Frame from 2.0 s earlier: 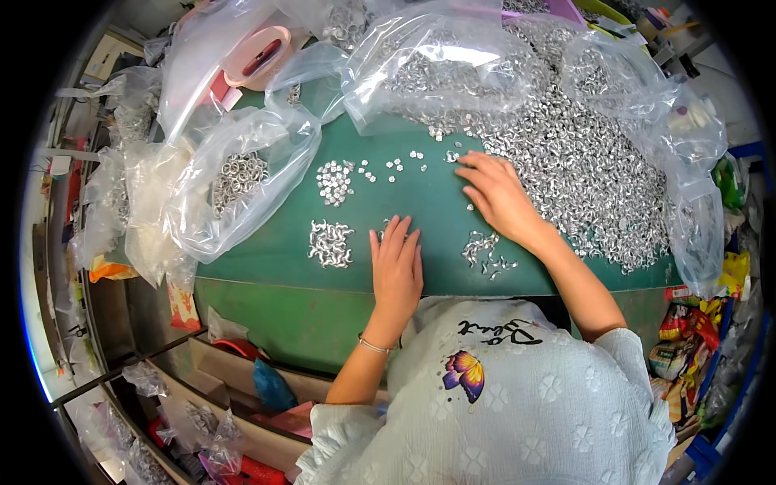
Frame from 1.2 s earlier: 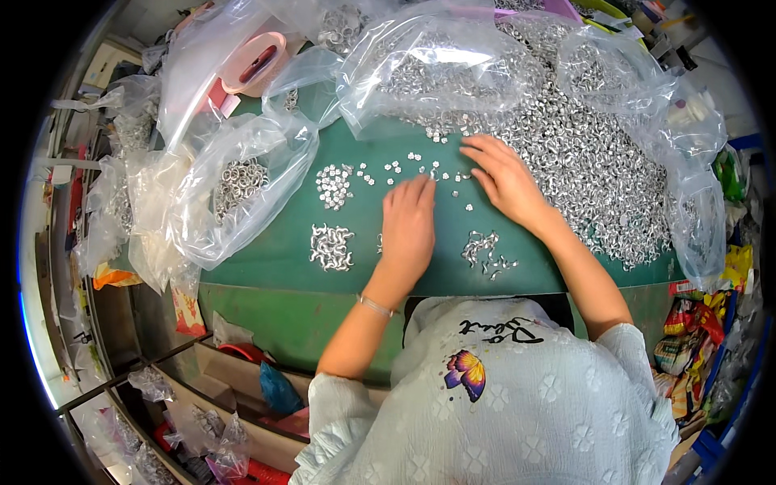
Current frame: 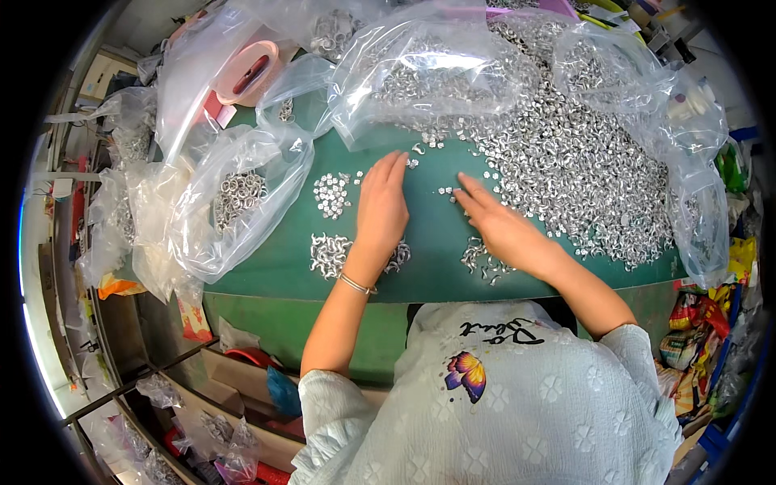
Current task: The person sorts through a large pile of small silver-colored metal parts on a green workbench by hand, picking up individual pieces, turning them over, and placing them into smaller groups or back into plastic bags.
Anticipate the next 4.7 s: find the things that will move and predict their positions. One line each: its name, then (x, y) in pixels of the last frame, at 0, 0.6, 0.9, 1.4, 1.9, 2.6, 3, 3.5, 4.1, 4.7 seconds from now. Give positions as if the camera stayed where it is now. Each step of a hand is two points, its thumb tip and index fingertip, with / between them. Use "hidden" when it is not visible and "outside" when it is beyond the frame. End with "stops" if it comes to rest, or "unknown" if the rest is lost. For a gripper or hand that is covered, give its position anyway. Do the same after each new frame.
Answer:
bunch of small round metal discs: (390, 171) (394, 176) (392, 180) (382, 177) (379, 177) (378, 177) (383, 180) (377, 180) (371, 178) (371, 178)
left hand: (397, 185)/(404, 156) (400, 187)/(396, 159) (426, 201)/(423, 176) (398, 191)/(398, 175) (422, 203)/(426, 180) (402, 211)/(402, 181) (419, 222)/(426, 187) (419, 216)/(409, 181) (415, 203)/(413, 167) (436, 217)/(445, 188)
right hand: (477, 222)/(458, 196) (418, 200)/(413, 191) (442, 159)/(434, 147) (447, 202)/(438, 171) (440, 177)/(426, 147) (444, 204)/(440, 170) (444, 177)/(441, 144) (478, 195)/(492, 154) (440, 203)/(456, 161) (470, 158)/(460, 145)

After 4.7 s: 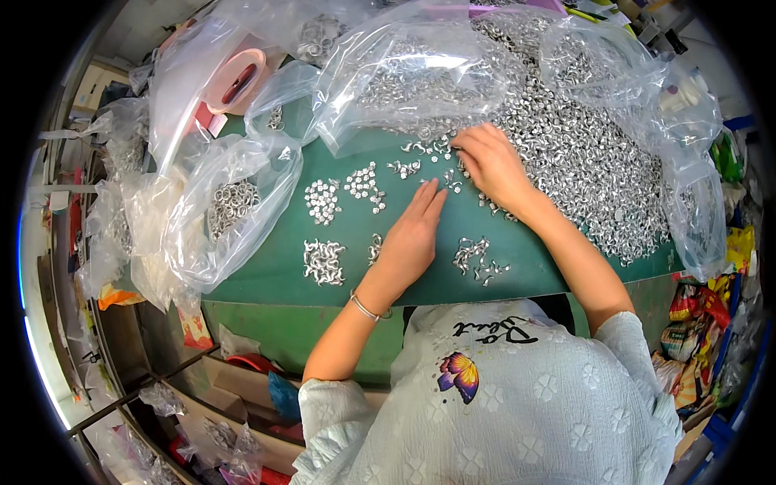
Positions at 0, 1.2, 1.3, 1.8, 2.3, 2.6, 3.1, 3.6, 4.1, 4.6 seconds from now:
left hand: (428, 219)/(436, 189) (262, 184)/(272, 177) (236, 197)/(243, 183) (415, 215)/(410, 185) (423, 195)/(421, 172) (421, 195)/(421, 179) (429, 178)/(425, 173) (431, 178)/(432, 167) (459, 216)/(462, 206) (400, 201)/(400, 186)
right hand: (460, 158)/(450, 145) (464, 195)/(456, 191) (464, 197)/(456, 191) (461, 188)/(451, 171) (438, 177)/(432, 167) (450, 180)/(449, 172) (460, 209)/(459, 204) (452, 165)/(454, 159) (462, 160)/(462, 155) (444, 192)/(446, 183)

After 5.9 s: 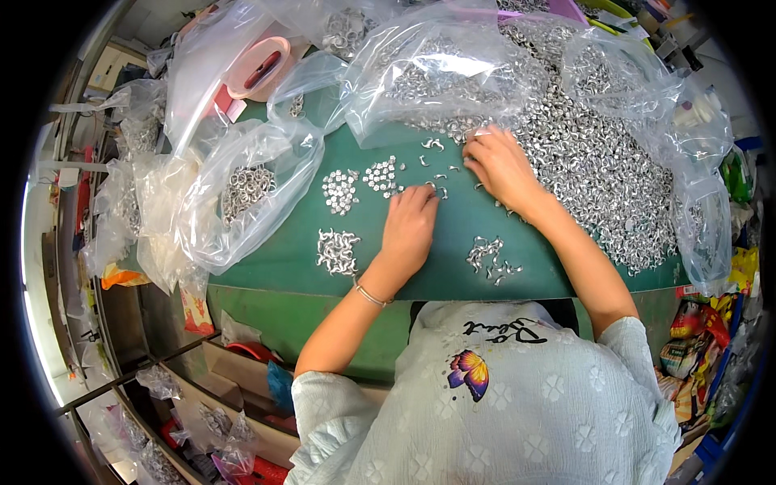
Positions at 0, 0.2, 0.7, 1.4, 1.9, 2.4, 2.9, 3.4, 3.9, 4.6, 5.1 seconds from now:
left hand: (433, 211)/(436, 196) (410, 198)/(410, 182) (413, 190)/(416, 174) (421, 205)/(412, 187) (421, 199)/(419, 190) (430, 206)/(432, 197) (451, 215)/(452, 208) (437, 210)/(439, 202) (454, 217)/(471, 194) (406, 227)/(411, 218) (384, 225)/(389, 216)
right hand: (468, 167)/(464, 160) (447, 203)/(446, 195) (468, 177)/(466, 170) (453, 198)/(441, 181) (481, 227)/(468, 217) (486, 230)/(475, 223) (437, 169)/(435, 157) (445, 186)/(437, 176) (470, 175)/(456, 165) (477, 189)/(470, 178) (475, 192)/(469, 181)

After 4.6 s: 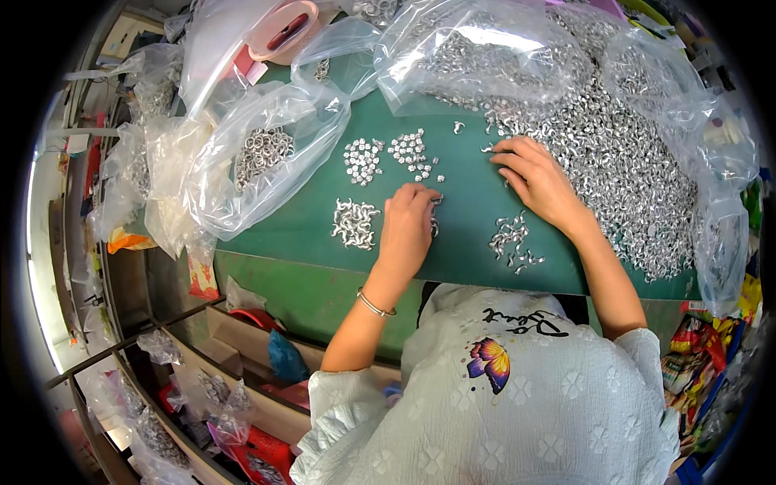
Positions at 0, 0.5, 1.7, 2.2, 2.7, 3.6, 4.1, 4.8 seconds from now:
bunch of bright curved metal parts: (354, 223) (354, 223) (354, 223) (354, 223) (353, 219) (330, 217) stops
bunch of darker curved metal parts: (430, 223) (430, 223) (430, 223) (430, 223) (430, 223) (431, 229) (412, 234) (412, 236)
left hand: (429, 204)/(435, 195) (406, 200)/(412, 191) (409, 227)/(405, 213) (407, 220)/(408, 200) (371, 213)/(368, 201) (440, 230)/(439, 208) (424, 231)/(424, 216) (433, 225)/(437, 211)
right hand: (506, 173)/(499, 161) (503, 176)/(498, 164) (507, 171)/(506, 144) (506, 179)/(506, 143) (504, 181)/(504, 146) (525, 173)/(529, 140) (501, 190)/(503, 178) (526, 149)/(526, 140)

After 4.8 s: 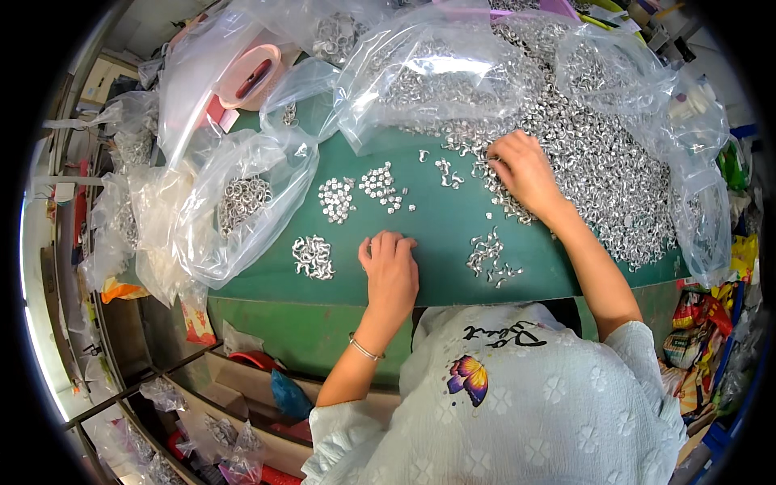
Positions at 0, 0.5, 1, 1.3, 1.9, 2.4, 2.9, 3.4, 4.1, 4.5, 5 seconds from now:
left hand: (411, 252)/(413, 238) (434, 185)/(442, 167) (408, 158)/(408, 144) (425, 187)/(427, 168) (436, 208)/(449, 191) (419, 234)/(424, 225) (433, 251)/(429, 237) (420, 252)/(420, 239) (429, 236)/(435, 218) (433, 255)/(432, 239) (416, 258)/(413, 246)
right hand: (491, 165)/(490, 156) (471, 214)/(454, 185) (483, 176)/(480, 162) (469, 198)/(460, 181) (475, 213)/(473, 199) (465, 228)/(464, 216) (449, 225)/(446, 216) (425, 185)/(413, 171) (451, 216)/(445, 211) (409, 205)/(403, 192) (385, 191)/(387, 182)

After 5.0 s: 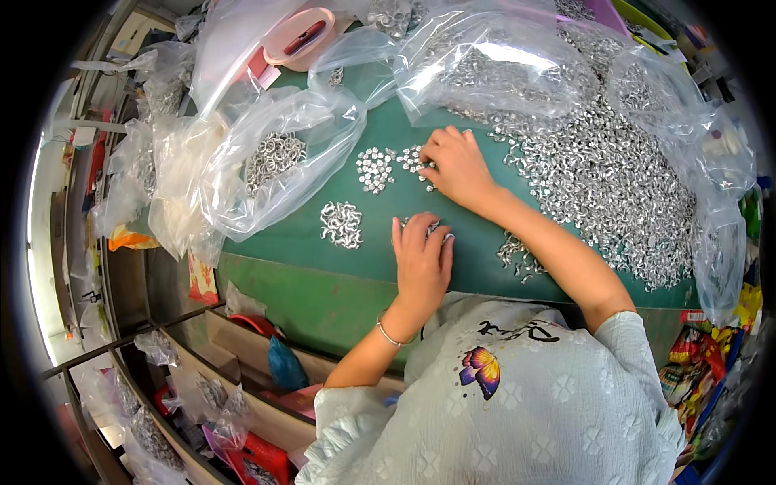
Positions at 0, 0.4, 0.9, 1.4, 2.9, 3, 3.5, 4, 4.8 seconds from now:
left hand: (446, 241)/(445, 229) (412, 240)/(407, 222) (369, 241)/(363, 224) (390, 226)/(381, 213) (425, 239)/(430, 225) (425, 238)/(429, 226) (414, 220)/(416, 210) (391, 226)/(391, 209) (392, 234)/(396, 218)
right hand: (424, 170)/(427, 162) (429, 184)/(432, 180) (378, 206)/(379, 201) (449, 200)/(444, 192) (463, 241)/(461, 228) (466, 236)/(463, 224) (447, 244)/(438, 222) (446, 247)/(443, 225) (462, 237)/(452, 226)

